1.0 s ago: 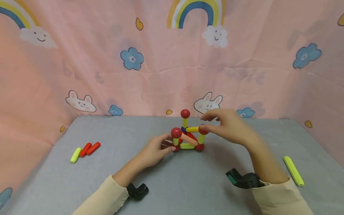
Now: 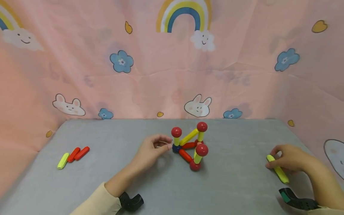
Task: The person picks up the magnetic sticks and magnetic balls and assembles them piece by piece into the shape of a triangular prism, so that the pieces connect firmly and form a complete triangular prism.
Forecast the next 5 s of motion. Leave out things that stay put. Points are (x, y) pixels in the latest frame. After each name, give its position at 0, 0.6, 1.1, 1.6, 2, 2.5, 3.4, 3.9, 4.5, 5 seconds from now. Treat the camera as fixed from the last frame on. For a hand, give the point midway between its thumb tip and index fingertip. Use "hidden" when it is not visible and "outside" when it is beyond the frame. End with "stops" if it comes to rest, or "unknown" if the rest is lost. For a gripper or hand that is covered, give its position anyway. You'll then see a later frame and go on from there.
magnetic stick-and-ball structure: (191, 147) (191, 149) (192, 153) (192, 154) (192, 153) (192, 154) (195, 151) (190, 149) (168, 132) (169, 133)
long yellow-green magnetic stick: (256, 154) (231, 138) (187, 130) (190, 147) (192, 154) (192, 155) (191, 156) (186, 154) (169, 136) (168, 138)
left hand: (179, 145) (182, 146) (183, 148) (185, 152) (185, 152) (185, 152) (184, 154) (179, 152) (162, 142) (150, 144)

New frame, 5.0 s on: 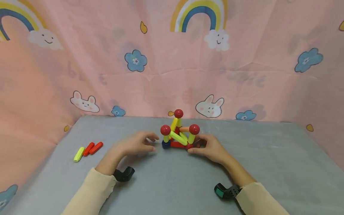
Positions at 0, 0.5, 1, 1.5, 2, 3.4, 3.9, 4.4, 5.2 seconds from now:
short red magnetic stick: (96, 148) (96, 148) (99, 145) (113, 128) (162, 125) (178, 133) (178, 132) (182, 129) (190, 127)
left hand: (161, 142) (103, 145) (104, 147) (122, 130) (169, 127) (184, 134) (182, 133) (180, 137) (177, 126)
right hand: (194, 147) (195, 147) (194, 147) (203, 130) (199, 131) (197, 131) (195, 132) (198, 131) (196, 135)

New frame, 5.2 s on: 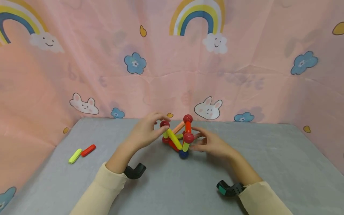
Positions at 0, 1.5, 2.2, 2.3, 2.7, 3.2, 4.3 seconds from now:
long yellow-green magnetic stick: (181, 136) (187, 132) stops
short red magnetic stick: (88, 150) (88, 151) (99, 144) (101, 144) (108, 140) (143, 122) (178, 129)
left hand: (176, 127) (101, 148) (114, 137) (119, 136) (117, 140) (153, 123) (186, 130)
right hand: (195, 136) (193, 139) (193, 139) (193, 139) (193, 138) (202, 130) (200, 131)

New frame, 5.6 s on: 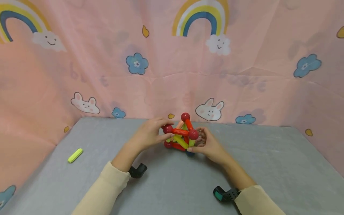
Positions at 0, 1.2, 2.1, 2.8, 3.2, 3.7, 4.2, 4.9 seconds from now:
short red magnetic stick: (189, 125) (179, 119) stops
short red magnetic stick: (181, 132) (191, 125) stops
short yellow-green magnetic stick: (75, 155) (75, 155) (78, 154) (107, 135) (159, 116) (177, 123) (177, 127) (179, 130)
left hand: (179, 130) (176, 124) (89, 153) (118, 134) (166, 118) (186, 124) (186, 128) (186, 131)

